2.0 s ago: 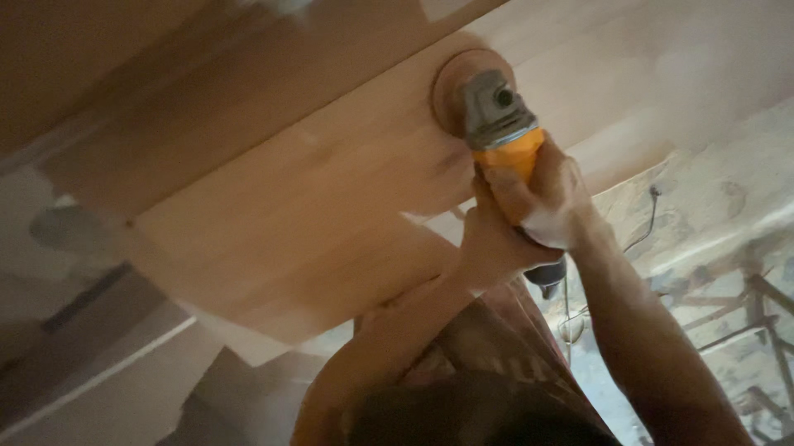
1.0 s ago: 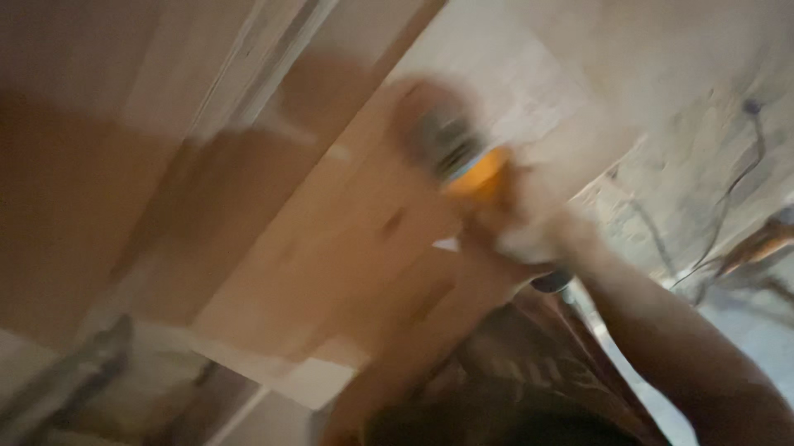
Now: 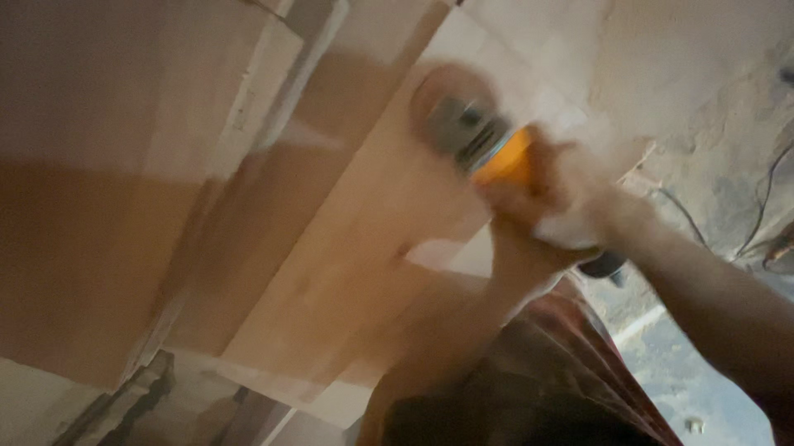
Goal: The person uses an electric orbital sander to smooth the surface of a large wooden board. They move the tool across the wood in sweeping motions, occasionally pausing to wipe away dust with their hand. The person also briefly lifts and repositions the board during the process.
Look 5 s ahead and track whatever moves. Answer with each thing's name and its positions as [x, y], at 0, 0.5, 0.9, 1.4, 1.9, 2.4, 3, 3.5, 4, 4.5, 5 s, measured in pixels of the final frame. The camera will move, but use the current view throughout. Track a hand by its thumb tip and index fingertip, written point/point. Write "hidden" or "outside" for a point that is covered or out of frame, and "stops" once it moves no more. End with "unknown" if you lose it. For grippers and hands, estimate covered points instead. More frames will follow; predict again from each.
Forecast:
orange and black electric sander: [504, 161] [585, 132] [505, 226] [463, 261] [607, 260] [793, 157] outside outside [563, 180] [448, 231] [623, 184]
left hand: [576, 215]/[560, 172] [649, 210]/[581, 140] [576, 313]/[513, 232] [553, 341]/[476, 255] [692, 350]/[597, 249] outside/[738, 175] outside outside/[757, 103] [635, 299]/[540, 195] [546, 292]/[500, 230] [692, 288]/[598, 193]
right hand: [491, 192]/[512, 153] [554, 151]/[564, 137] [484, 258]/[509, 212] [437, 308]/[453, 248] [587, 294]/[598, 242] outside/[777, 141] outside outside [535, 220]/[530, 208] [432, 273]/[442, 230] [611, 212]/[599, 180]

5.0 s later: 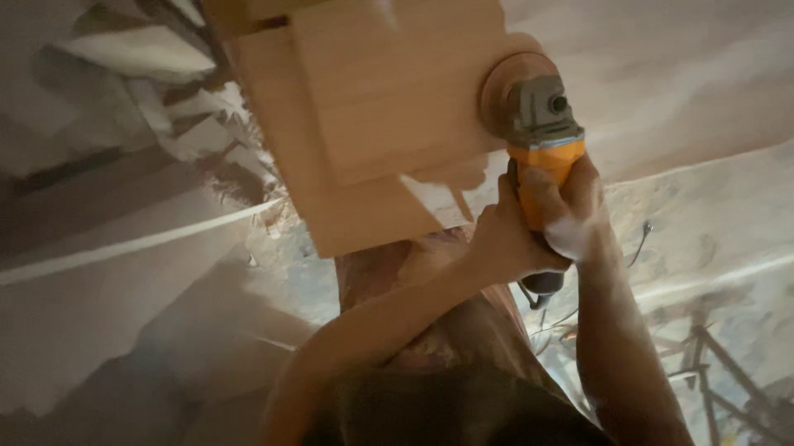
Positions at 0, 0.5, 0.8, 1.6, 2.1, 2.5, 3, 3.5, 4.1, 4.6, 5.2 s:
orange and black electric sander: [546, 161] [629, 150] [682, 149] [346, 176] [476, 165] [562, 151] [416, 180] [427, 190] [388, 195] [476, 165] [579, 144]
left hand: [571, 259]/[522, 175] [641, 252]/[596, 170] [643, 254]/[615, 164] [410, 254]/[378, 200] [512, 250]/[465, 171] [554, 247]/[524, 174] [452, 266]/[408, 206] [465, 274]/[426, 207] [450, 290]/[409, 228] [516, 240]/[471, 179] [589, 210]/[558, 153]
right hand: [537, 173]/[532, 150] [631, 165]/[618, 160] [675, 164]/[662, 171] [321, 198]/[333, 168] [457, 176]/[454, 163] [553, 160]/[541, 159] [398, 193]/[415, 171] [418, 205]/[422, 185] [381, 213]/[406, 186] [479, 174]/[474, 160] [573, 151]/[566, 146]

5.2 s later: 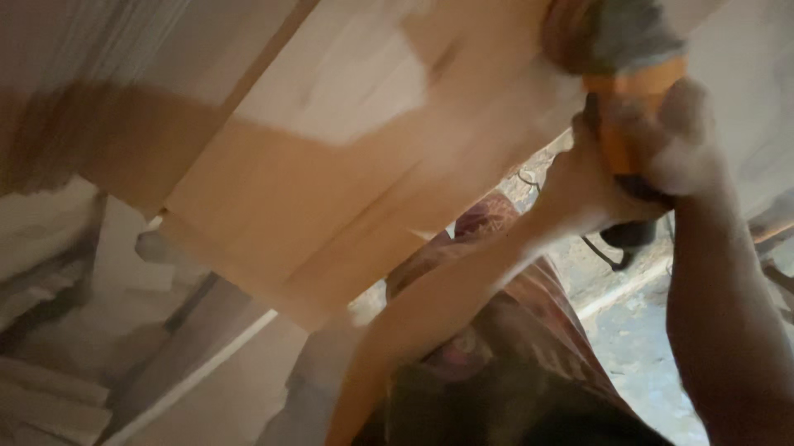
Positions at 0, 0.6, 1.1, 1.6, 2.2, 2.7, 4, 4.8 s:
orange and black electric sander: [633, 89] [360, 217] [360, 137] [412, 81] [344, 62] [432, 28] [422, 66] [436, 54]
left hand: [661, 189]/[606, 103] [414, 243]/[406, 226] [411, 190]/[413, 169] [437, 153]/[438, 119] [389, 122]/[411, 127] [452, 136]/[438, 40] [436, 191]/[422, 84] [469, 179]/[451, 91]
right hand: [619, 107]/[608, 98] [361, 256]/[374, 182] [335, 175]/[361, 135] [384, 94]/[400, 64] [317, 88]/[358, 66] [401, 19]/outside [403, 75]/[394, 64] [409, 65]/[413, 47]

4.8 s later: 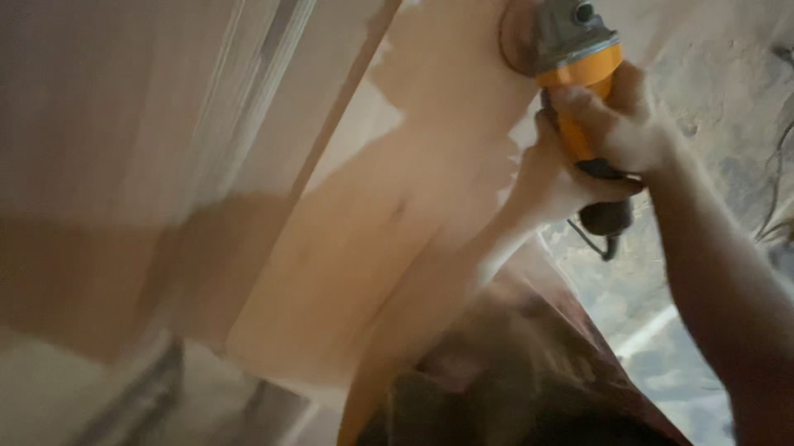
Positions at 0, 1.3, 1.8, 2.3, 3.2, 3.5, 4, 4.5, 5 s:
orange and black electric sander: [579, 82] [572, 72] outside outside [422, 151] [457, 187] [671, 44] outside [504, 152]
left hand: [642, 186]/[587, 115] [712, 108]/[677, 78] [781, 21]/outside outside [521, 191]/[482, 163] [567, 209]/[536, 183] [775, 126]/[641, 60] [750, 59]/[649, 12] [589, 215]/[526, 167]
right hand: [565, 93]/[558, 81] [599, 87]/[586, 40] outside outside [415, 180]/[397, 141] [463, 210]/[465, 162] [668, 49]/[650, 36] outside [495, 182]/[504, 169]

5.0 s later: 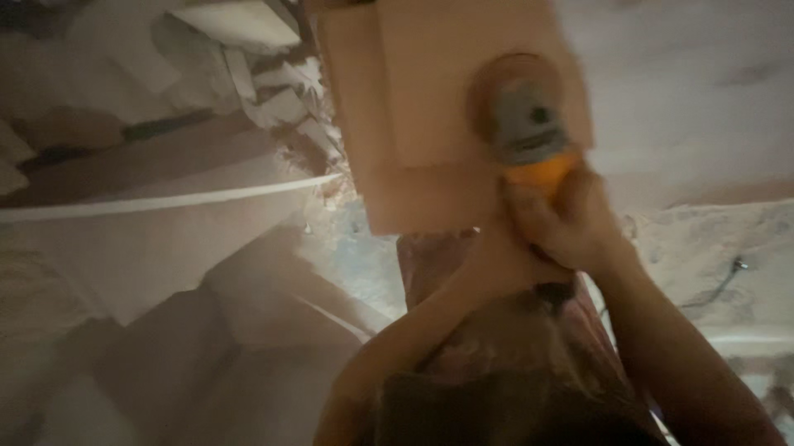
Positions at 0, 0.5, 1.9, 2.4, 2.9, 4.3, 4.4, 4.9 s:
orange and black electric sander: [542, 170] [497, 205] outside outside outside outside stops
long wooden board with dark knots: [633, 68] [633, 68] [633, 68] [633, 68] outside [574, 70] [691, 29] [763, 207]
left hand: [572, 263]/[547, 193] [548, 272]/[519, 228] [731, 211]/[701, 180] outside/[770, 61] [684, 115]/[663, 68] [282, 19]/outside outside [645, 200]/[615, 197]
right hand: [522, 192]/[529, 184] [469, 232]/[502, 193] [763, 122]/[767, 101] [779, 18]/outside outside [733, 175]/[741, 157] [711, 205]/[721, 194] [569, 234]/[576, 233]

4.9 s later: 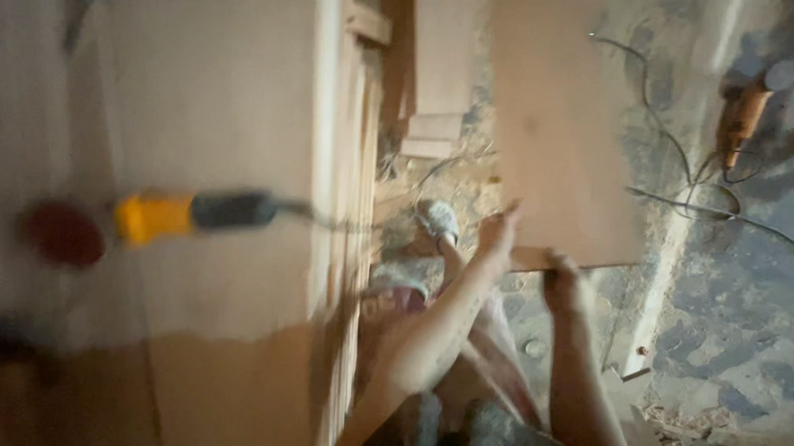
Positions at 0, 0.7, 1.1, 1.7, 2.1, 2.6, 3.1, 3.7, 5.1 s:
orange and black electric sander: [155, 218] [155, 218] [155, 218] [155, 218] [155, 218] [155, 218] [155, 218] [155, 218] outside
long wooden board with dark knots: [561, 136] outside outside outside hidden hidden hidden hidden hidden
plain rectangular wooden board: outside outside outside outside outside outside [7, 351] [321, 376] [291, 314]
left hand: [530, 199]/[527, 208] [485, 83]/[482, 99] [500, 46]/[490, 50] [578, 166]/[578, 166] [367, 297]/[360, 285] [136, 362]/[121, 375] [147, 368]/[126, 392] [370, 436]/[368, 432] [397, 282]/[327, 255]
right hand: [556, 250]/[562, 238] [540, 124]/[542, 123] [531, 59]/[524, 65] [542, 185]/[539, 188] [543, 88]/[550, 78] [233, 77]/[244, 66] [180, 96]/[191, 90] [487, 167]/[502, 144] outside

